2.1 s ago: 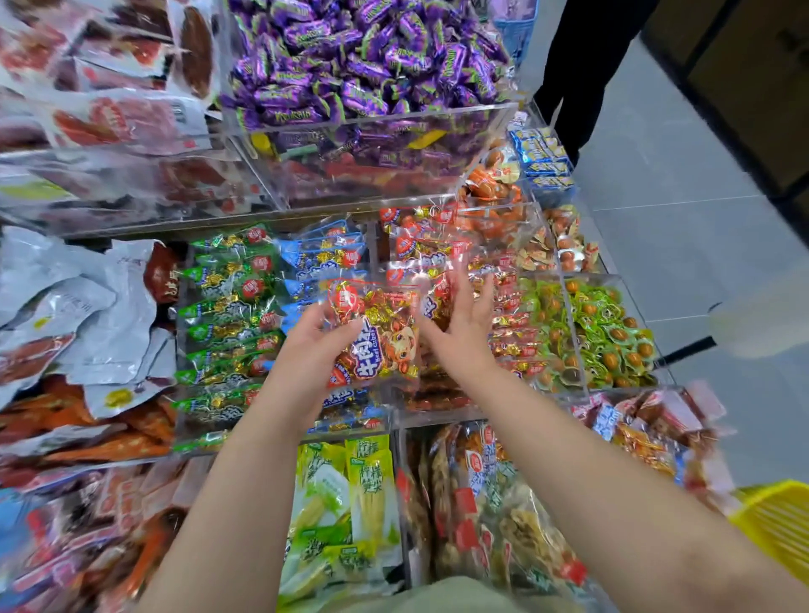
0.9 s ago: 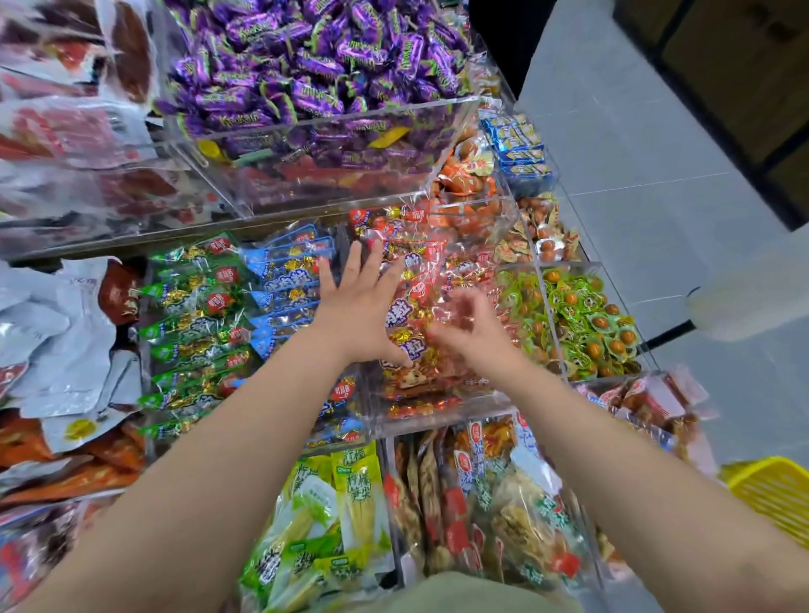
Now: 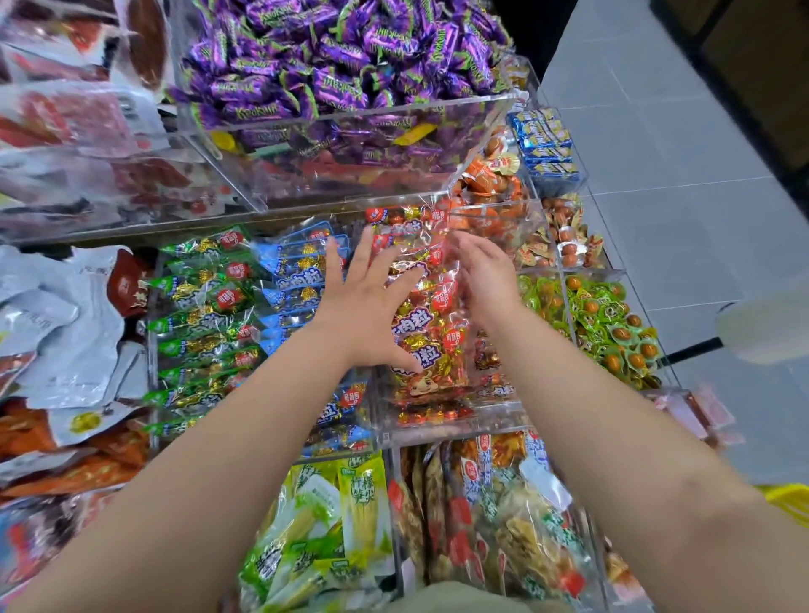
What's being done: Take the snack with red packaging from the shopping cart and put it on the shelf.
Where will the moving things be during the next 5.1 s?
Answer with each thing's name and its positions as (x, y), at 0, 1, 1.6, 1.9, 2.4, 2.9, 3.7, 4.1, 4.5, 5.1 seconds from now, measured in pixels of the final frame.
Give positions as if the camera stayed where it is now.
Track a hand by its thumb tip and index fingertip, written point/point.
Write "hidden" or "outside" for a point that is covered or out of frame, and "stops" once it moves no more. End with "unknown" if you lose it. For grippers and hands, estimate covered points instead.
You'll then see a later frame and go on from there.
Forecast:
red snack packet: (427, 351) (419, 367) (419, 367) (419, 367) hidden hidden hidden hidden hidden hidden
left hand: (425, 364)/(420, 259) (407, 368)/(373, 266) (455, 478)/(464, 494) (459, 604)/outside outside outside (775, 548)/(788, 563) (715, 514)/(693, 510) (715, 510)/(698, 507) (779, 531)/(755, 508)
right hand: (457, 242)/(446, 240) (458, 299)/(455, 291) (546, 439)/(536, 446) outside outside outside outside outside outside outside

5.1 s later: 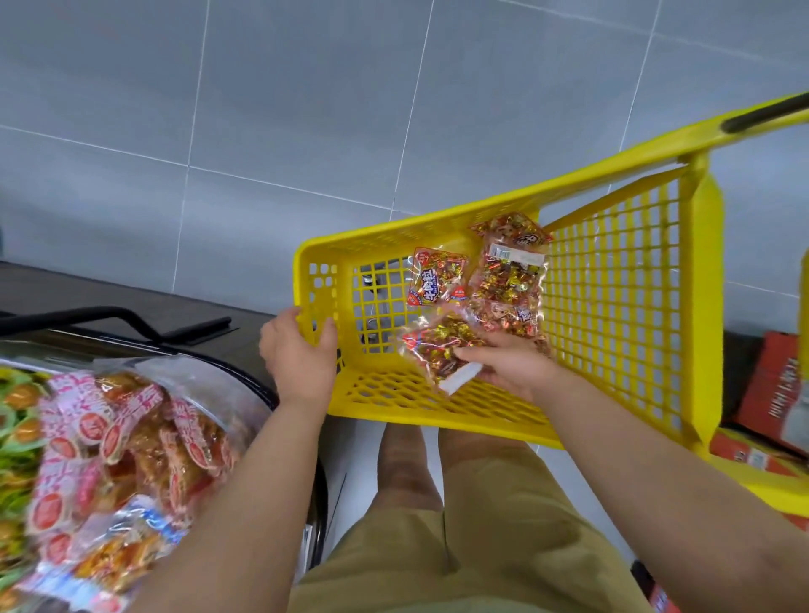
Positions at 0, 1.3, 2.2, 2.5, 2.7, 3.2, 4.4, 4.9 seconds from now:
red snack packet: (442, 349) (423, 319) (388, 328) (380, 337) (373, 341) (283, 450) outside outside
red snack packet: (511, 273) (511, 273) (509, 263) (495, 293) (448, 350) (401, 399) outside outside
left hand: (329, 317)/(308, 316) (381, 296)/(389, 301) (383, 321)/(373, 319) (377, 328)/(362, 323) (374, 334)/(364, 326) (274, 450)/(250, 412) outside outside
right hand: (453, 357)/(460, 344) (435, 312)/(459, 295) (487, 272)/(547, 270) (490, 300)/(503, 292) (450, 357)/(452, 330) (412, 431)/(420, 332) outside outside

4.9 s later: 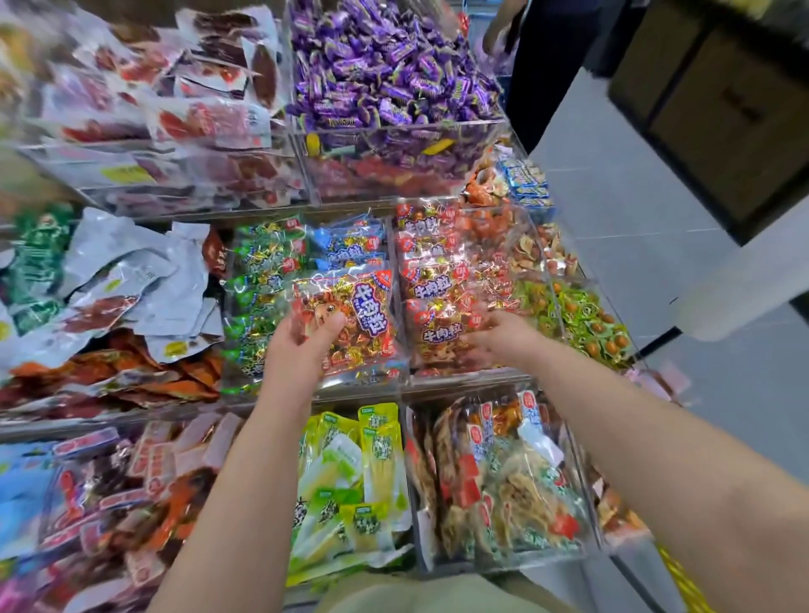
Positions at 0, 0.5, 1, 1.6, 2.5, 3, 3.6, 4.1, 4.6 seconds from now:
red snack packet: (348, 319) (417, 312) (446, 329) (465, 316) (465, 362) (460, 355) (450, 349) stops
red snack packet: hidden hidden (399, 316) (367, 330) (374, 335) (368, 326) (360, 329) (388, 303) (505, 280)
left hand: (340, 310)/(314, 301) (409, 300)/(390, 294) (423, 300)/(380, 293) (349, 312)/(344, 312) (362, 307)/(348, 308) (362, 300)/(338, 297) (355, 304)/(352, 303) (378, 279)/(367, 275) (490, 255)/(475, 255)
right hand: (457, 340)/(470, 316) (482, 309)/(484, 309) (470, 331)/(475, 324) (481, 311)/(488, 284) (514, 359)/(497, 355) (482, 334)/(461, 329) (450, 355)/(488, 301) (451, 330)/(485, 292) (502, 270)/(505, 244)

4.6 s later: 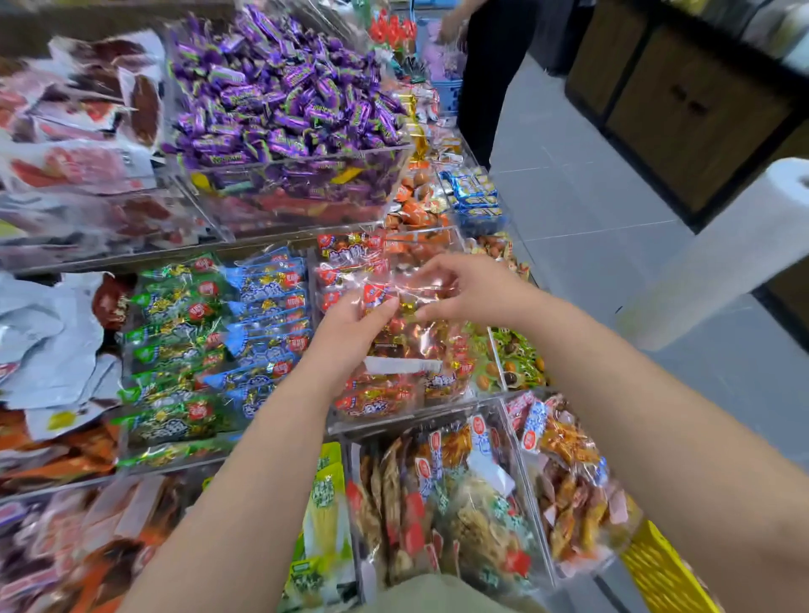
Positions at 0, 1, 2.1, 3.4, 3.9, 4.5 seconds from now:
red snack packet: (402, 329) (428, 264) (422, 269) hidden hidden hidden
left hand: (398, 294)/(390, 291) (413, 368)/(373, 282) (422, 342)/(413, 319) (727, 598)/(713, 600) (704, 497)/(672, 468) (664, 484)/(663, 492)
right hand: (412, 310)/(415, 280) (437, 246)/(429, 245) (512, 333)/(507, 329) outside outside (694, 612)/outside

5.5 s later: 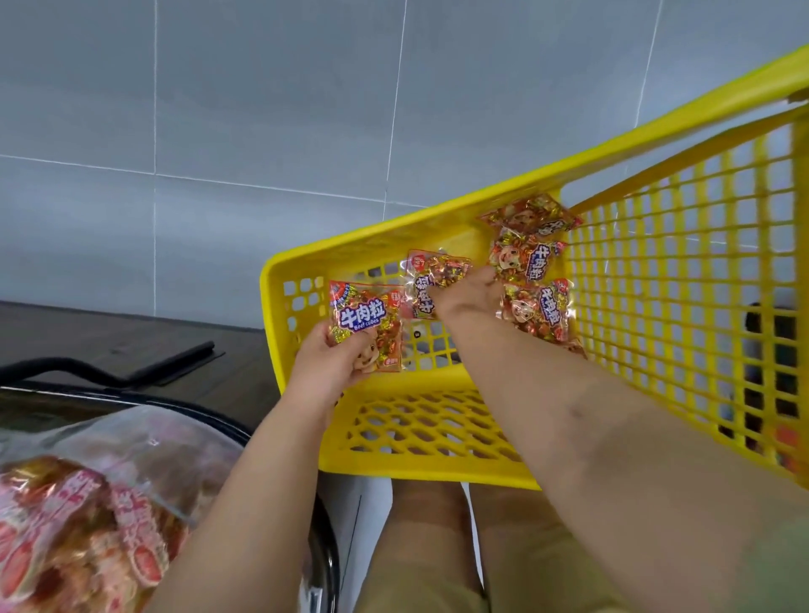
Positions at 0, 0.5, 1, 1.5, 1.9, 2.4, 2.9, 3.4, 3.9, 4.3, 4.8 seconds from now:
red snack packet: (367, 325) (342, 333) (354, 320) (351, 333) (346, 320) hidden hidden hidden hidden hidden hidden
red snack packet: (434, 282) (438, 312) (394, 342) (391, 355) (381, 356) hidden hidden hidden hidden hidden hidden
red snack packet: (537, 308) (537, 308) (532, 309) (496, 306) (432, 320) (398, 341) (399, 357) (330, 531) outside outside hidden
red snack packet: (519, 343) (519, 343) (519, 343) (519, 343) (519, 343) (519, 343) (499, 334) (489, 444) outside outside hidden
left hand: (369, 321)/(355, 311) (345, 329)/(337, 320) (393, 330)/(366, 314) (389, 344)/(364, 331) (378, 329)/(362, 307) (391, 349)/(371, 320) (393, 363)/(370, 342) (327, 556)/(264, 536) outside unknown
right hand: (426, 286)/(474, 276) (439, 307)/(459, 310) (520, 303)/(551, 302) (491, 309)/(517, 305) (445, 317)/(454, 323) (424, 314)/(427, 311) (490, 332)/(519, 324) (520, 475)/(490, 405) outside outside unknown

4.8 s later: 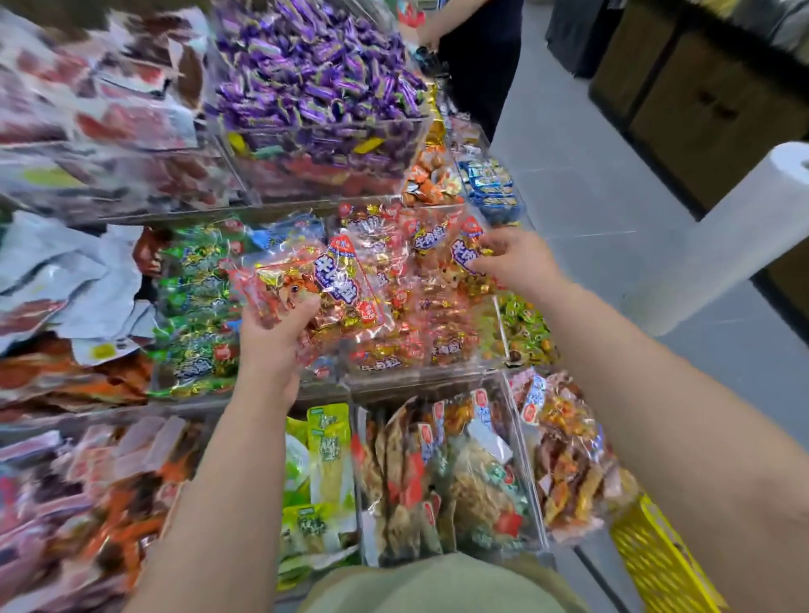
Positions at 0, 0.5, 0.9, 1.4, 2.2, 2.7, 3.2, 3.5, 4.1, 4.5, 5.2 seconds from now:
red snack packet: hidden hidden hidden hidden (319, 263) (290, 268) (303, 257) (332, 262) (343, 272) (359, 275) (381, 279)
red snack packet: hidden hidden hidden hidden (370, 267) (346, 275) (360, 267) (389, 285) (467, 269) (442, 277) (445, 270)
red snack packet: (321, 288) (357, 247) (356, 254) (374, 248) (464, 216) (431, 245) (431, 244) (434, 231) stops
red snack packet: (460, 258) (426, 238) (433, 243) (437, 210) hidden hidden hidden hidden hidden hidden hidden
left hand: (319, 296)/(275, 285) (356, 255)/(323, 250) (356, 260)/(328, 258) (375, 258)/(340, 251) (359, 288)/(341, 259) (336, 291)/(312, 270) (341, 281)/(325, 261) (355, 284)/(338, 263) (349, 270)/(308, 264) (359, 272)/(321, 262) (374, 280)/(369, 271)
right hand: (465, 267)/(477, 246) (433, 250)/(426, 236) (436, 277)/(435, 274) (411, 224)/(409, 241) (474, 227)/(474, 217) (451, 259)/(432, 230) (442, 278)/(412, 232) (432, 249)/(425, 221) (479, 258)/(488, 228) (450, 276)/(466, 238) (446, 296)/(440, 295)

